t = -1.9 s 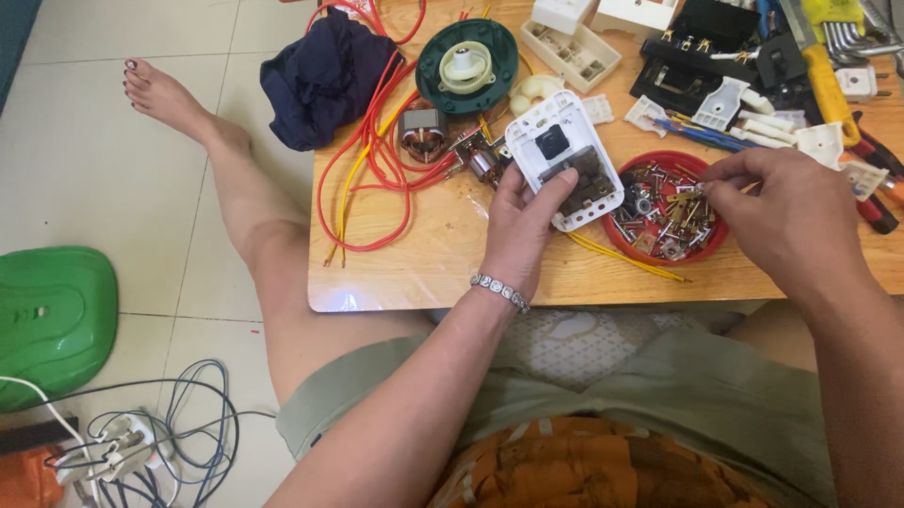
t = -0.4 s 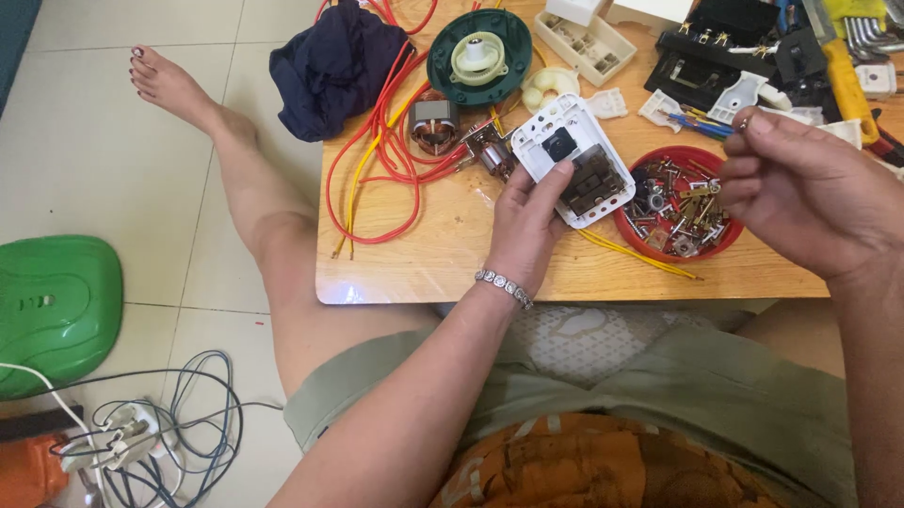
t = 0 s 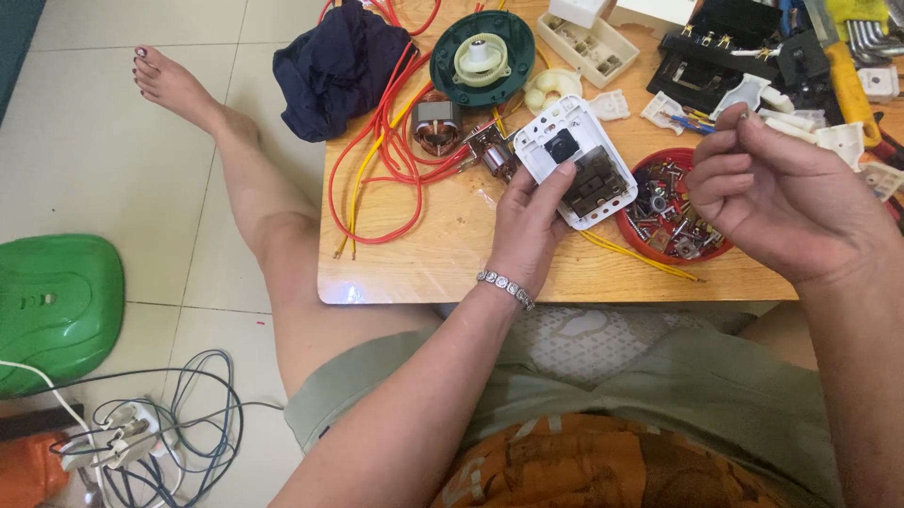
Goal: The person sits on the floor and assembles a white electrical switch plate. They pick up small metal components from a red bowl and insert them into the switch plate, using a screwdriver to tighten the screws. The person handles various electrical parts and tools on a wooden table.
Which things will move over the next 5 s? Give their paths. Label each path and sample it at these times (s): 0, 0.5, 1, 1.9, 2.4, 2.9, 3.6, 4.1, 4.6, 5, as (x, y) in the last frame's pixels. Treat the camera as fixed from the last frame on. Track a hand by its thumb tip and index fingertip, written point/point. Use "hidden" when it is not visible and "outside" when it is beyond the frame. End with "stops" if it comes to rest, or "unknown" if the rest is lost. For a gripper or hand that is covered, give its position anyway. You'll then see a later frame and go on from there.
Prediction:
white electrical switch plate: (573, 162) (571, 162) (569, 162) (569, 162) (569, 160) (567, 161) (670, 96) (707, 132) (659, 112) (644, 99)
small metal screw: (743, 114) (665, 150) (609, 157) (620, 167) (635, 168) hidden hidden hidden hidden hidden
left hand: (563, 173)/(566, 154) (559, 177)/(565, 156) (560, 175)/(564, 155) (563, 175)/(564, 156) (555, 168)/(563, 157) (561, 169)/(563, 157) (645, 164)/(651, 61) (651, 175)/(699, 110) (622, 158)/(638, 89) (621, 149)/(634, 73)
right hand: (743, 121)/(740, 109) (678, 152)/(673, 150) (622, 163)/(625, 160) (632, 170)/(626, 167) (652, 173)/(643, 160) (631, 192)/(635, 168) (698, 117)/(644, 126) (688, 128)/(664, 118) (676, 128)/(651, 131) (660, 120)/(649, 124)

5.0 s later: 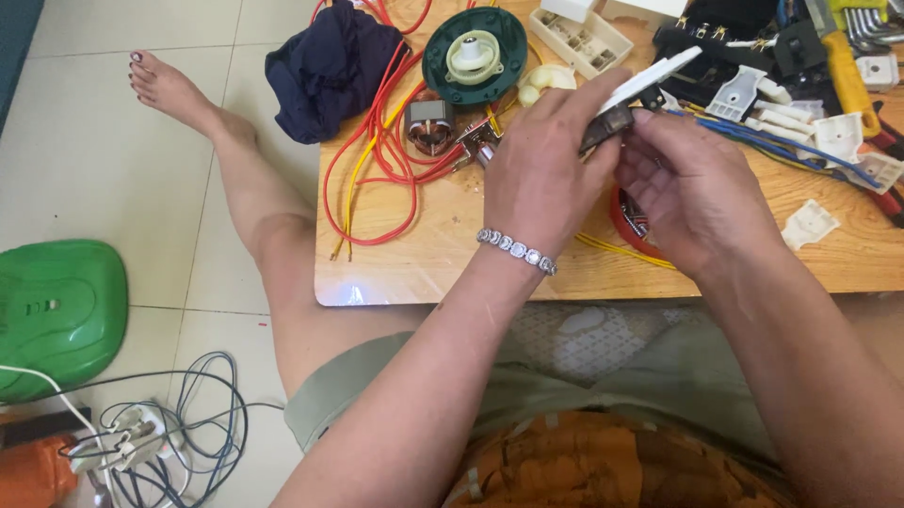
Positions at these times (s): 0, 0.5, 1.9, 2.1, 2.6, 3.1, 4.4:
white electrical switch plate: (631, 96) (629, 105) (561, 162) stops
left hand: (610, 148)/(621, 70) (606, 154)/(621, 79) (565, 187)/(547, 153) (555, 177)/(544, 156) stops
right hand: (648, 117)/(638, 121) (644, 136)/(638, 133) (652, 174)/(639, 144) (643, 174)/(632, 145) (611, 162)/(609, 143) (622, 162)/(621, 137) (605, 177)/(617, 144)

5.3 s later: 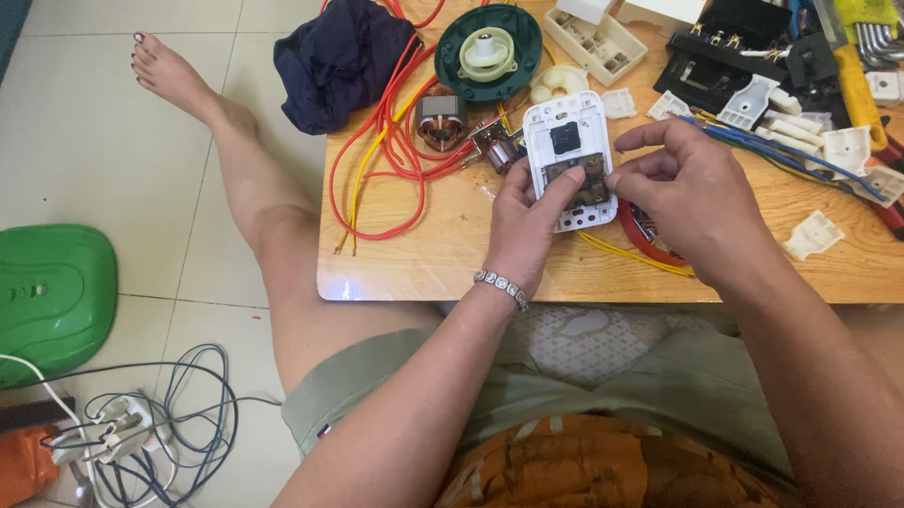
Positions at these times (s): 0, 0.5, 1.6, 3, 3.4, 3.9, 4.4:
white electrical switch plate: (569, 161) (572, 160) (569, 159) (586, 158) stops
small metal screw: hidden hidden (619, 148) (592, 162) stops
left hand: (573, 180)/(558, 156) (574, 181)/(559, 154) (570, 180)/(558, 152) (593, 202)/(569, 148) stops
right hand: (619, 184)/(621, 148) (619, 179)/(622, 148) (631, 145)/(649, 138) (606, 164)/(604, 160) (612, 171)/(612, 165) (607, 167)/(612, 164) (612, 169)/(606, 156)

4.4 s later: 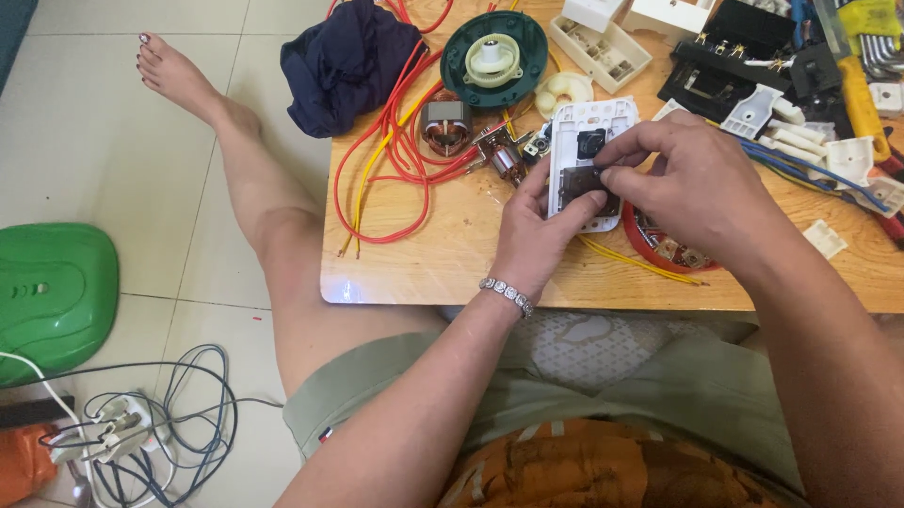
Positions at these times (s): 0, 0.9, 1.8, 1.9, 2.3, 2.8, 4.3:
right hand: (616, 177)/(610, 164) (608, 187)/(607, 169) (608, 186)/(603, 161) (605, 185)/(602, 166) (606, 186)/(607, 167) (607, 183)/(600, 165) (635, 151)/(635, 152)

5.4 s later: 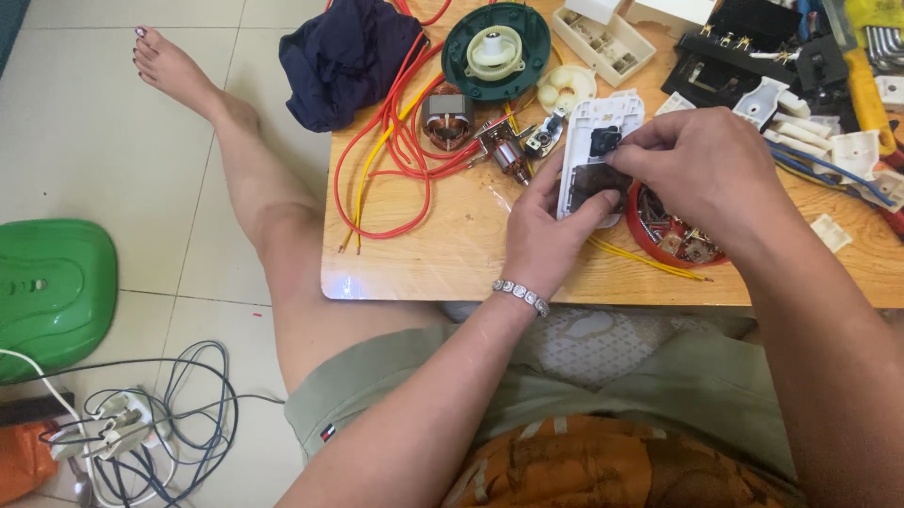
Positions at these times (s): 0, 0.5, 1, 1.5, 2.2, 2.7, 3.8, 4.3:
white electrical switch plate: (599, 158) (599, 139) (657, 127) (565, 141) (597, 162) stops
left hand: (608, 204)/(579, 148) (611, 175)/(572, 127) (622, 180)/(650, 101) (560, 152)/(566, 144) (597, 193)/(570, 155) (597, 194)/(575, 160) (602, 199)/(575, 161) (605, 199)/(574, 160)
right hand: (624, 161)/(633, 161) (693, 90)/(673, 90) (665, 134)/(631, 121) (669, 142)/(652, 109) (654, 158)/(653, 143) (624, 167)/(631, 156) (622, 174)/(619, 169) (619, 169)/(614, 170)

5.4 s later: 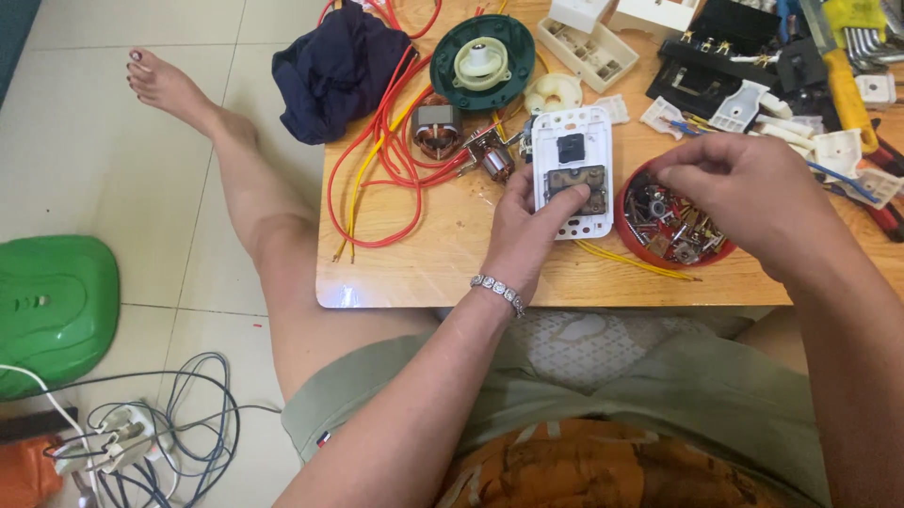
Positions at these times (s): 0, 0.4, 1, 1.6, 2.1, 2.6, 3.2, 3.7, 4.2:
white electrical switch plate: (572, 174) (579, 167) (580, 152) (579, 154) (566, 152) (559, 155) (543, 149) stops
small orange screwdriver: hidden hidden (862, 174) (851, 141) (839, 100) (700, 131) (675, 171) (636, 210) (647, 189)
left hand: (576, 194)/(558, 168) (584, 195)/(571, 165) (588, 181)/(574, 151) (590, 182)/(579, 155) (579, 176)/(563, 149) (585, 188)/(573, 163) (572, 176)/(562, 155) (565, 166)/(562, 157) (565, 166)/(564, 153)
right hand: (667, 175)/(665, 172) (798, 178)/(795, 175) (875, 174)/(897, 149) (857, 168)/(874, 160) (835, 135)/(865, 116) (711, 166)/(716, 167) (689, 199)/(686, 175) (664, 231)/(653, 212) (676, 209)/(664, 187)

